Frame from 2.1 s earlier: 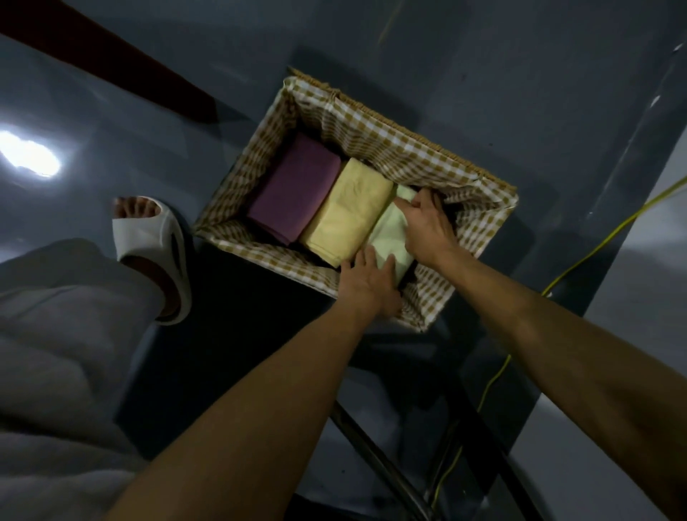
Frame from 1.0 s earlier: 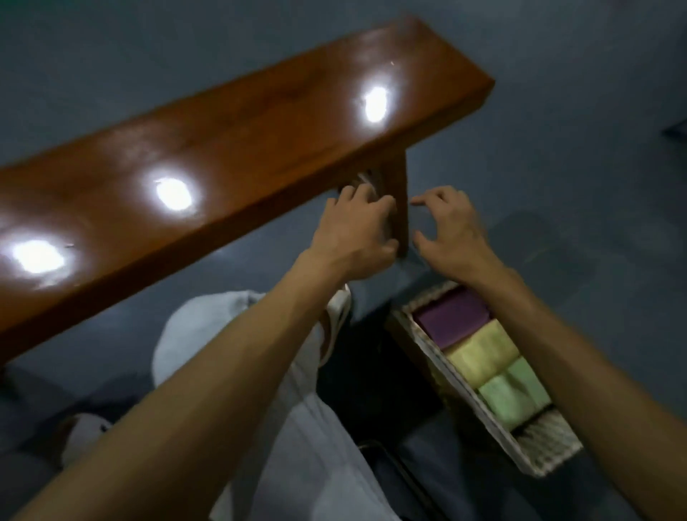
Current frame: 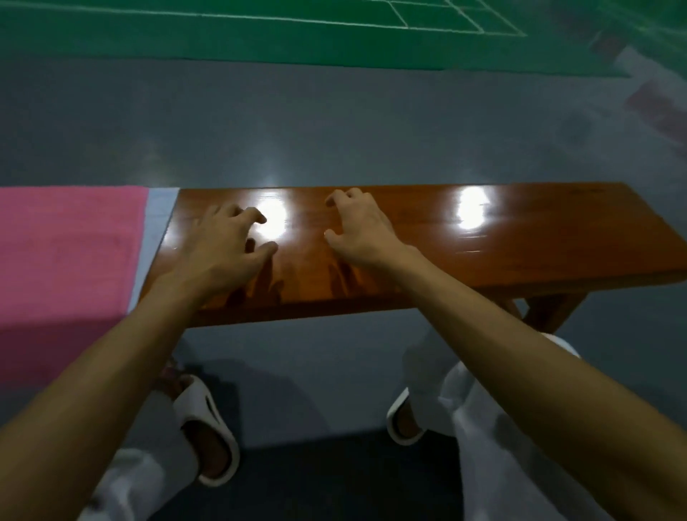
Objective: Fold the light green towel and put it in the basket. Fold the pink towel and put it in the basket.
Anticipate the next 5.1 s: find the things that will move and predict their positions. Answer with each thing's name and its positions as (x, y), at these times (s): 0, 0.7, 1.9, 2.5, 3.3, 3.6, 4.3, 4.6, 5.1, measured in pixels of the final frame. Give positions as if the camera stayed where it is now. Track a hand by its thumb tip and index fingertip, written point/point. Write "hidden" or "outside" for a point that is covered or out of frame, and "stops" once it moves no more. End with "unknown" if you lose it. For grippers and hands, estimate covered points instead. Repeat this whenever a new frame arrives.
pink towel: (62, 274) (62, 274) (127, 270) (296, 262) (334, 264) stops
left hand: (276, 242)/(263, 219) (44, 247)/(22, 238) (49, 145)/(47, 150) (267, 200)/(264, 209) (280, 243)/(268, 231) (277, 242)/(268, 235) (239, 232)/(237, 233) (258, 240)/(224, 243) (243, 238)/(227, 222)
right hand: (326, 228)/(329, 198) (153, 234)/(164, 220) (178, 162)/(189, 164) (403, 201)/(407, 203) (404, 227)/(406, 225) (407, 234)/(409, 227) (414, 226)/(423, 236) (430, 230)/(435, 230) (418, 229)/(414, 211)

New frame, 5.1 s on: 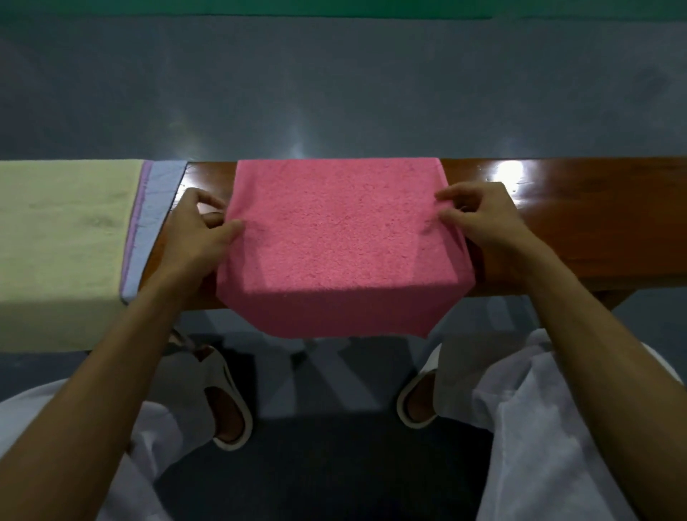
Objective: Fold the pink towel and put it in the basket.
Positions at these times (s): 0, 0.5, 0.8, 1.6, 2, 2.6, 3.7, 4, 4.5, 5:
pink towel: (343, 243) (344, 243) (344, 244) (343, 242) (343, 242) (341, 241) (339, 205) (334, 225) (341, 231) (339, 236)
left hand: (243, 219)/(226, 202) (234, 228)/(236, 203) (237, 226)/(234, 207) (227, 208)/(219, 210) (226, 218)/(231, 199) (222, 202)/(216, 203) (215, 247)/(224, 246) (226, 253)/(218, 271) (258, 228)/(263, 220) (282, 225)/(282, 222)
right hand: (438, 213)/(436, 191) (449, 216)/(447, 199) (450, 222)/(449, 206) (466, 192)/(459, 185) (460, 194)/(455, 187) (467, 190)/(461, 187) (473, 239)/(466, 241) (457, 264)/(461, 259) (413, 215)/(427, 223) (392, 203)/(411, 222)

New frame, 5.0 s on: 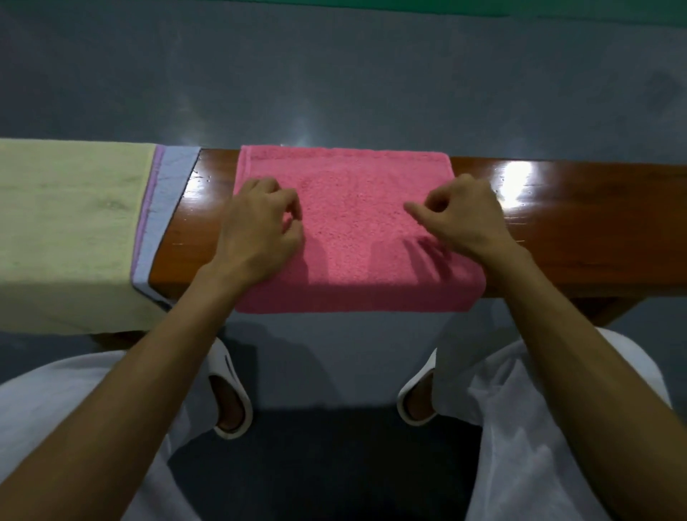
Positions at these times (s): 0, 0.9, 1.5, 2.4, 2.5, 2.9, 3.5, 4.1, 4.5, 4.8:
pink towel: (352, 230) (350, 228) (350, 227) (352, 228) (353, 227) (356, 227) (358, 227) (372, 225) (372, 136) (358, 219)
left hand: (296, 217)/(295, 214) (279, 212)/(253, 178) (260, 199)/(222, 210) (258, 219)/(246, 175) (265, 211)/(258, 176) (247, 205)/(247, 188) (237, 201)/(234, 185) (244, 166)/(242, 175) (220, 83)/(191, 78) (248, 242)/(246, 240)
right hand: (407, 199)/(425, 219) (415, 211)/(437, 179) (451, 197)/(464, 214) (451, 202)/(447, 184) (446, 204)/(438, 191) (459, 211)/(458, 180) (469, 189)/(468, 174) (481, 160)/(486, 160) (521, 88)/(548, 96) (476, 232)/(472, 223)

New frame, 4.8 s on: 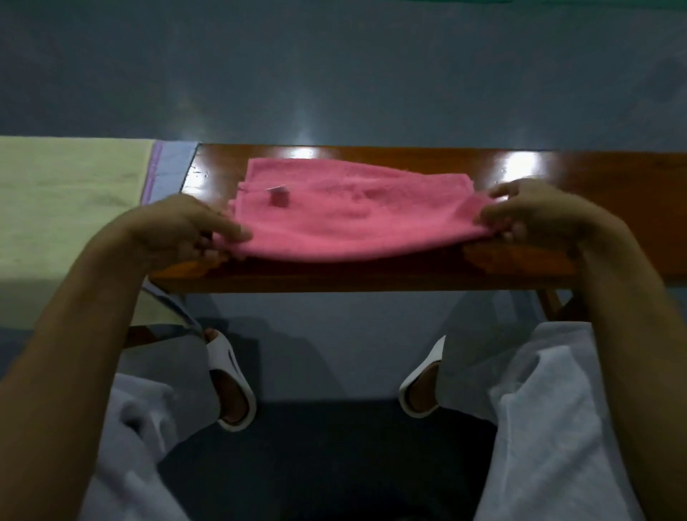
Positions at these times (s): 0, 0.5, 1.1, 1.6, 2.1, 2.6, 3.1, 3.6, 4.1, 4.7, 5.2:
pink towel: (354, 213) (360, 226) (354, 212) (352, 215) (352, 211) (359, 209) (359, 209) (359, 209) (355, 216) (394, 208) (336, 213)
left hand: (247, 236)/(245, 235) (277, 189)/(248, 192) (273, 173)/(255, 150) (286, 203)/(261, 190) (266, 178)/(260, 162) (317, 158)/(292, 127) (332, 195)/(317, 160) (309, 203)/(287, 164) (347, 230)/(335, 187) (307, 177)/(308, 177) (300, 174)/(303, 192)
right hand: (475, 224)/(471, 216) (440, 183)/(462, 182) (442, 182)/(446, 148) (433, 206)/(440, 191) (443, 183)/(451, 175) (426, 163)/(447, 137) (363, 205)/(380, 166) (396, 209)/(424, 164) (435, 210)/(454, 211) (477, 161)/(481, 161) (299, 188)/(306, 159)

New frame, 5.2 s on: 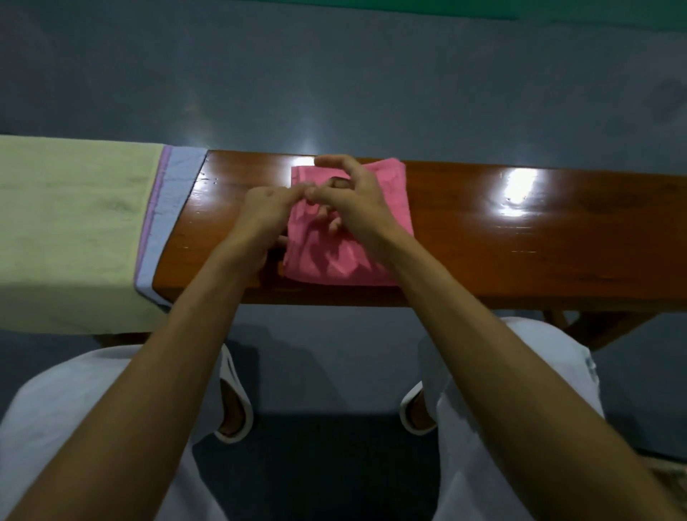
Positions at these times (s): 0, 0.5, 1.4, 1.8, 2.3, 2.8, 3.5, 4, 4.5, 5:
left hand: (313, 185)/(314, 203) (296, 188)/(284, 188) (318, 213)/(307, 173) (308, 200)/(308, 174) (321, 269)/(307, 228) (300, 287)/(299, 248) (296, 202)/(291, 207) (346, 219)/(332, 187) (337, 225)/(334, 193) (310, 219)/(301, 190)
right hand: (312, 200)/(319, 171) (358, 187)/(354, 179) (380, 206)/(390, 171) (384, 201)/(414, 147) (378, 269)/(391, 224) (394, 285)/(393, 243) (382, 200)/(389, 204) (377, 195)/(400, 212) (366, 215)/(360, 188) (385, 221)/(373, 194)

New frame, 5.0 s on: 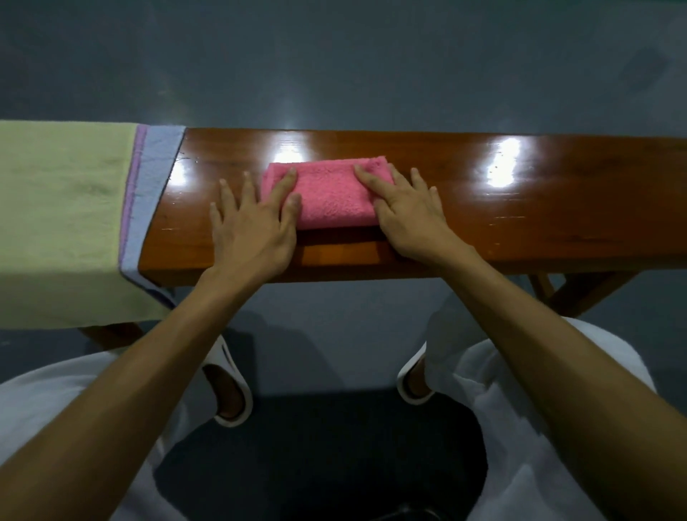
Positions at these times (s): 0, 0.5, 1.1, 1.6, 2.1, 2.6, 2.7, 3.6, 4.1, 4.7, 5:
pink towel: (327, 194) (371, 197) (419, 207) (516, 237) (651, 268) outside (679, 422) (606, 440) (586, 435) (611, 456) (611, 456)
left hand: (297, 193)/(285, 165) (342, 194)/(335, 168) (377, 197)/(389, 175) (466, 222)/(512, 211) (589, 257)/(627, 247) (637, 408)/(653, 393) (630, 426)/(643, 412) (600, 451)/(591, 438) (582, 466)/(568, 453) (626, 454)/(612, 430) (636, 417)/(625, 388)
right hand: (373, 192)/(359, 165) (414, 206)/(406, 165) (466, 216)/(451, 176) (562, 236)/(549, 208) outside outside outside (635, 461)/(630, 440) (620, 462)/(613, 456) (652, 469)/(662, 445) (659, 434)/(671, 410)

